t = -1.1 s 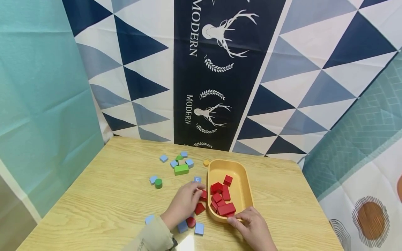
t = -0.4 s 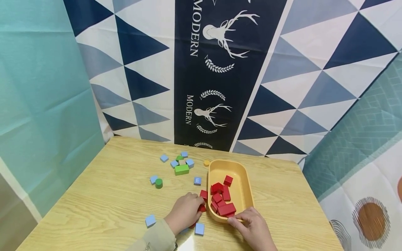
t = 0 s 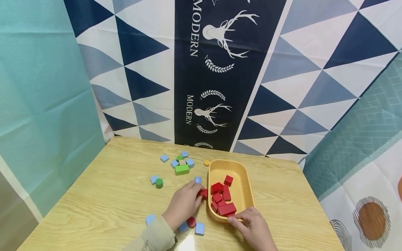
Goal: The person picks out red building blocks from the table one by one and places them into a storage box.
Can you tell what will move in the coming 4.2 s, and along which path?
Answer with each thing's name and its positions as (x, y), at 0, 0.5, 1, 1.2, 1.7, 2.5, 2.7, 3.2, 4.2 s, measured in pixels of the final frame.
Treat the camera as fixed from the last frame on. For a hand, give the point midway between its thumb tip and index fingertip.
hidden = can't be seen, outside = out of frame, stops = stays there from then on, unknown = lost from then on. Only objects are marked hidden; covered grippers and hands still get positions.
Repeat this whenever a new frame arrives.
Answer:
red wedge block: (201, 193) (215, 200) hidden hidden hidden hidden hidden hidden hidden
red cube block: (205, 194) (205, 194) (205, 194) (204, 193) (201, 190) (210, 186) (214, 187) stops
red cylinder block: (192, 222) (192, 222) (192, 222) (192, 222) (192, 222) (192, 222) (192, 222) (192, 222) (188, 203)
left hand: (210, 194) (224, 201) (208, 189) (209, 193) (209, 192) (220, 186) (221, 186) (212, 199) (196, 204)

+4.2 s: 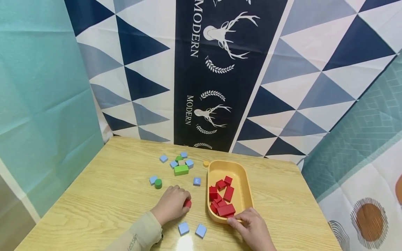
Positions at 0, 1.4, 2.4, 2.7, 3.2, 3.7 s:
red cylinder block: (188, 204) (213, 181) stops
long light blue block: (187, 213) (187, 213) (187, 213) (187, 213) (177, 206) (178, 205)
light blue square block: (201, 231) (201, 231) (198, 220) (193, 216) (184, 213) (184, 213)
left hand: (195, 205) (220, 188) (212, 247) (208, 243) (199, 237) (193, 231)

